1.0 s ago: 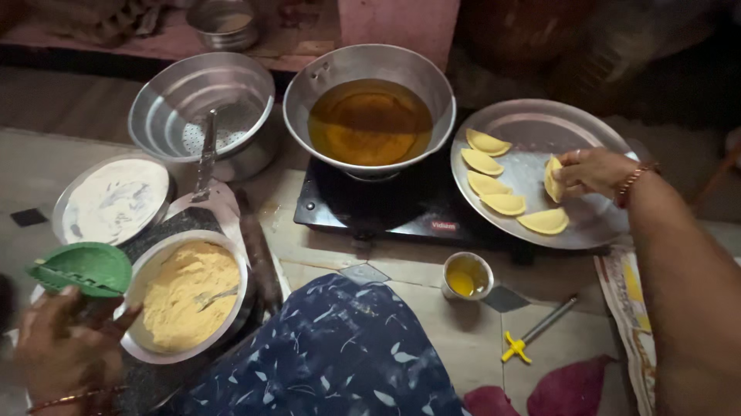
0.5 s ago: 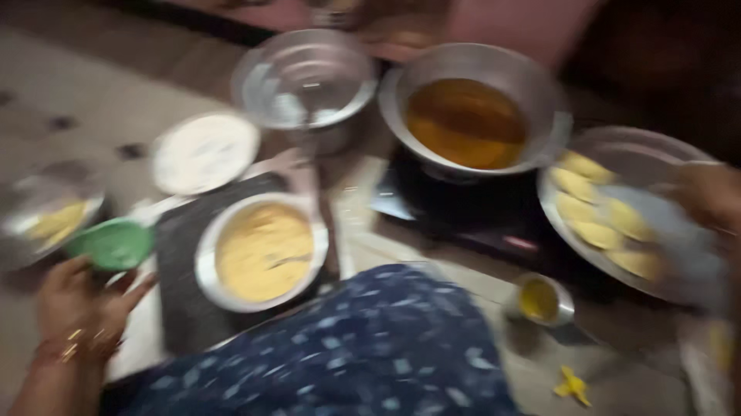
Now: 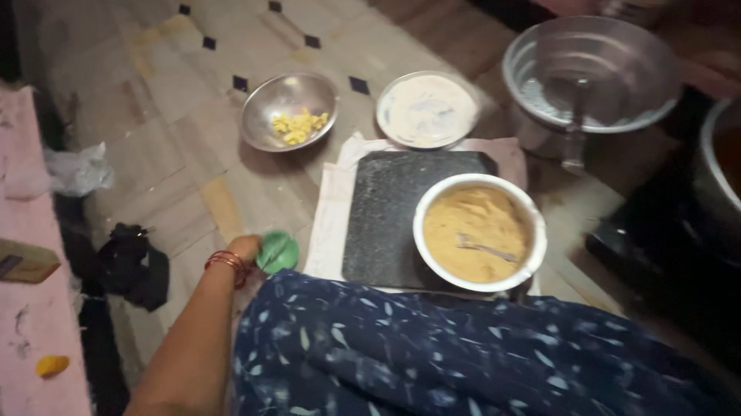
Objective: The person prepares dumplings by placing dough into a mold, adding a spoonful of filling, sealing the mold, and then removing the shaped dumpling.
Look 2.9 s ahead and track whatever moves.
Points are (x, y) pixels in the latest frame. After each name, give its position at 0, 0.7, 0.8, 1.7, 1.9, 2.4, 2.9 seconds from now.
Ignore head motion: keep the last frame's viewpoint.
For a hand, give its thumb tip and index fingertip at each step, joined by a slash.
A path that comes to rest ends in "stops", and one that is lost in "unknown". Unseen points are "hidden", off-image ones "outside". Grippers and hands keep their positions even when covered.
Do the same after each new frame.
green plastic dumpling mold: (277, 252) hidden hidden (256, 276) stops
steel mixing bowl: (289, 112) (264, 119) (265, 121) (577, 297) (581, 308) (644, 283) outside
yellow dough scraps: (299, 125) (272, 127) (274, 129) (503, 262) (511, 270) (579, 282) (655, 321)
left hand: (260, 240)/(263, 248) (273, 145)/(279, 152) (275, 150)/(276, 148) (481, 313)/(489, 265) (480, 321)/(486, 275) (527, 300)/(543, 280) (591, 340)/(601, 303)
right hand: (698, 226)/(699, 204) (537, 244)/(547, 233) (546, 253)/(555, 249) (511, 271)/(511, 246) (518, 267)/(513, 250) (564, 288)/(563, 271) (636, 307)/(628, 286)

